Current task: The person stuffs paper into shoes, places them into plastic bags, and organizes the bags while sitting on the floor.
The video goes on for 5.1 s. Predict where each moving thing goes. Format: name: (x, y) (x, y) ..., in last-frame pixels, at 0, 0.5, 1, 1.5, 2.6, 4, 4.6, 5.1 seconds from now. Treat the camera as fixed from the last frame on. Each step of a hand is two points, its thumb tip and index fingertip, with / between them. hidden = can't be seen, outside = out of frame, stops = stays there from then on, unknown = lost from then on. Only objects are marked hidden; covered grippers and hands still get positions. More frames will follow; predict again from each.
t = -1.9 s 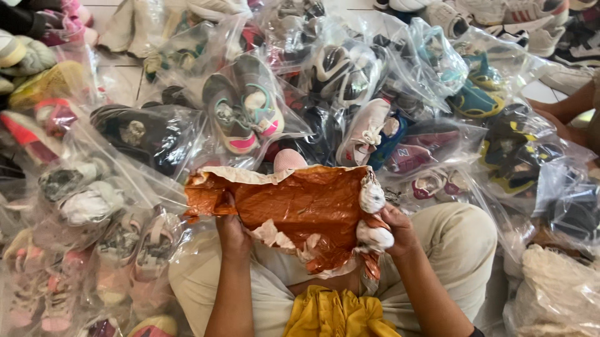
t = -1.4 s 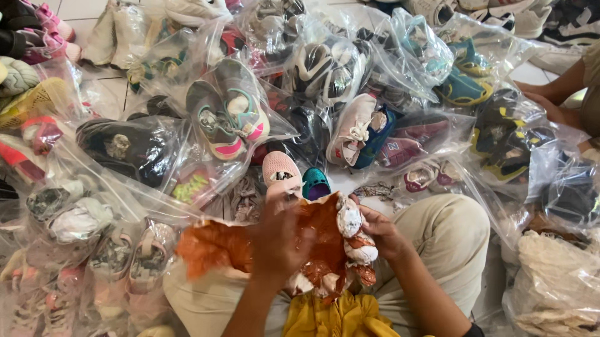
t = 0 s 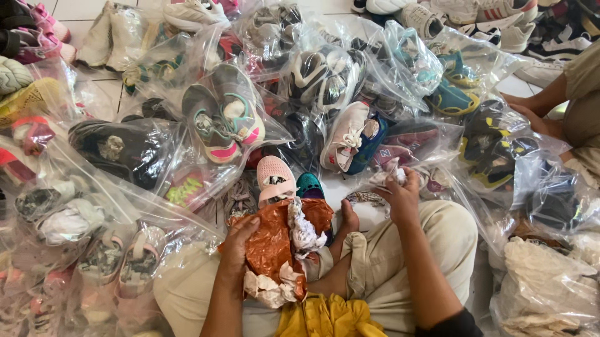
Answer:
orange and white paper sheet: (272, 248) (272, 262) stops
crumpled printed paper wad: (389, 175) (297, 190) (281, 207) (279, 199) (276, 195) (277, 197) (281, 193) (281, 200)
left hand: (260, 220)/(265, 214) (312, 242)/(310, 236) (269, 197)/(261, 188) (265, 196)/(265, 191) (276, 209)/(254, 189) (279, 200)/(269, 194) (273, 205)/(262, 192) (263, 190)/(265, 196)
right hand: (388, 177)/(399, 169) (304, 191)/(304, 180) (290, 213)/(283, 208) (286, 208)/(286, 177) (293, 184)/(297, 182) (284, 206)/(287, 184) (289, 209)/(283, 195) (280, 213)/(280, 189)

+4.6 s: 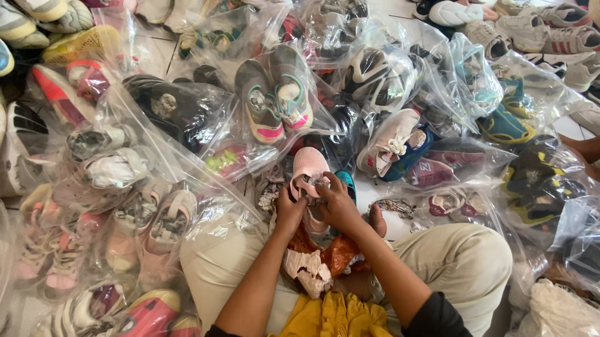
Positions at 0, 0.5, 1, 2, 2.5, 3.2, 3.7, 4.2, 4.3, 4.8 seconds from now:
crumpled white paper wad: hidden hidden hidden hidden hidden (367, 257) (361, 245) (368, 197) (347, 192) (311, 201)
twisted printed paper strip: hidden hidden hidden hidden hidden (432, 205) (365, 199) stops
left hand: (305, 197)/(294, 182) (297, 181)/(296, 187) (300, 186)/(299, 184) (309, 192)/(299, 184) (315, 196)/(292, 177) (343, 257)/(342, 241) (339, 260)/(344, 243) (345, 244)/(341, 215) (325, 237)/(322, 215) (313, 239)/(320, 229)
right hand: (320, 205)/(316, 190) (309, 207)/(314, 183) (313, 194)/(328, 167) (325, 171)/(323, 168) (352, 259)/(357, 226) (450, 208)/(457, 201) (358, 263)/(361, 234) (367, 214)/(375, 197) (354, 201)/(357, 193) (318, 212)/(328, 194)

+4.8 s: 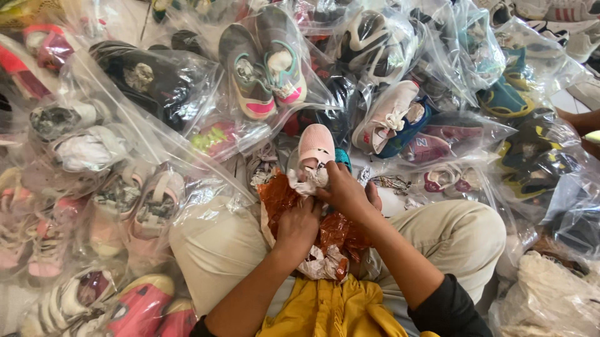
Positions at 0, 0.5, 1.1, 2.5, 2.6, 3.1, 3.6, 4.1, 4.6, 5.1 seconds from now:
crumpled white paper wad: (308, 180) (314, 186) hidden (321, 186) (325, 187) (318, 186) (315, 184) (321, 181) stops
left hand: (312, 218)/(318, 208) (309, 214)/(313, 213) (315, 217)/(317, 213) (313, 193)/(305, 183) (321, 190)/(306, 181) (313, 193)/(297, 167) (320, 192)/(311, 167) (323, 190)/(316, 166) (324, 190)/(323, 171) (322, 191)/(322, 174)
right hand: (316, 191)/(326, 171) (332, 198)/(316, 200) (317, 203)/(315, 192) (336, 174)/(326, 170) (347, 176)/(338, 168) (329, 194)/(321, 176) (319, 190)/(310, 170) (326, 168)/(325, 154) (331, 183)/(332, 178) (335, 175)/(335, 175)

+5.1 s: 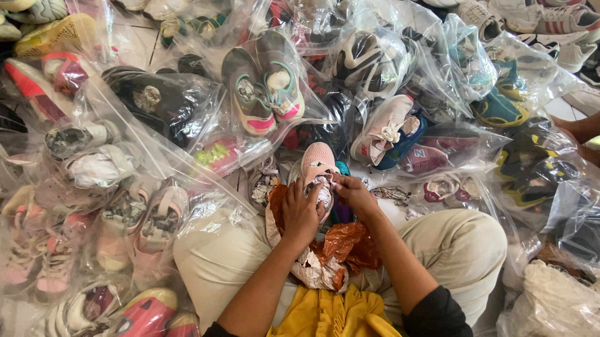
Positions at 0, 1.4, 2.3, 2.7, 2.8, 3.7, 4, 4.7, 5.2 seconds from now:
pink knit child's shoe: (318, 176) (318, 174) (324, 180) (330, 184) (326, 184) (326, 184) stops
crumpled white paper wad: (322, 192) hidden (323, 198) (329, 201) (324, 199) (326, 209) hidden hidden hidden
twisted printed paper strip: (364, 186) (364, 186) (364, 186) (364, 186) (364, 186) (357, 182) (325, 190) (330, 189) (329, 197)
left hand: (320, 202)/(321, 185) (324, 200)/(319, 188) (323, 211)/(311, 190) (326, 203)/(315, 185) (319, 202)/(312, 186) (312, 204)/(310, 188) (317, 203)/(314, 190) (318, 200)/(312, 191) (320, 203)/(315, 198)
right hand: (334, 186)/(334, 187) (322, 189)/(319, 178) (335, 219)/(332, 200) (366, 206)/(355, 191) (372, 185)/(369, 185) (353, 192)/(380, 161) (330, 200)/(326, 200) (328, 212)/(325, 200) (331, 212)/(330, 193)

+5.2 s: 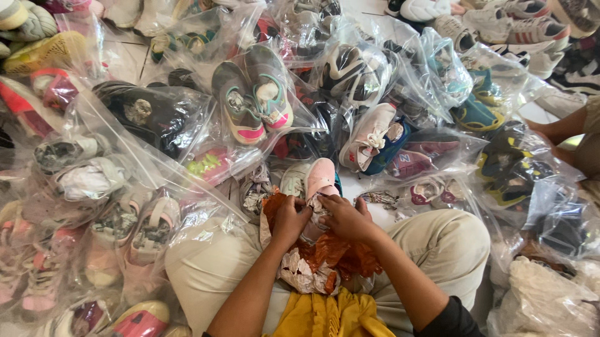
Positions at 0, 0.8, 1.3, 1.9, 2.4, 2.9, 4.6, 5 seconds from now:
left hand: (309, 210)/(304, 205) (306, 206)/(303, 208) (305, 208)/(303, 211) (309, 214)/(305, 211) (314, 211)/(302, 205) (302, 205)/(297, 194) (319, 207)/(313, 190) (327, 225)/(307, 192)
right hand: (319, 218)/(318, 200) (311, 206)/(312, 194) (314, 210)/(310, 204) (314, 216)/(332, 190) (330, 183)/(332, 181) (317, 194)/(327, 185) (339, 206)/(339, 195) (312, 245)/(311, 240)

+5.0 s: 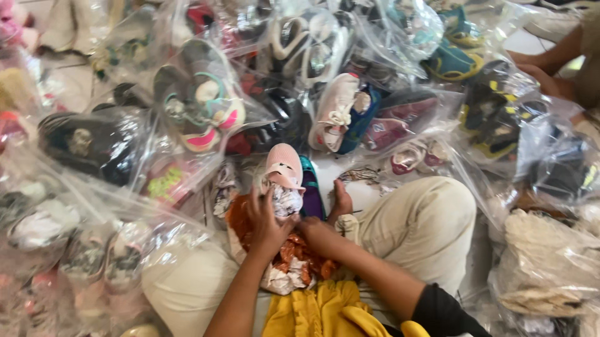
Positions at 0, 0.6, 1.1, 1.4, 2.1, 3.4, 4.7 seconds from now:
pink knit child's shoe: (283, 182) (265, 180) (259, 178) (246, 184) (239, 183) (238, 177) (230, 159)
twisted printed paper strip: (286, 199) (261, 193) (262, 196) (252, 197) (243, 194) (245, 189) hidden
teal and purple flat shoe: (310, 190) (310, 190) (306, 191) (304, 192) (316, 174) (305, 192) (307, 198)
left hand: (300, 216)/(274, 186) (276, 208)/(245, 191) (275, 209)/(244, 190) (268, 211)/(234, 192) (262, 209)/(223, 193) (258, 203)/(242, 188) (304, 87)/(321, 57)
right hand: (299, 234)/(299, 228) (305, 230)/(304, 228) (311, 227)/(308, 229) (310, 209)/(314, 204) (333, 194)/(326, 180) (315, 213)/(319, 211) (368, 131)/(370, 119)

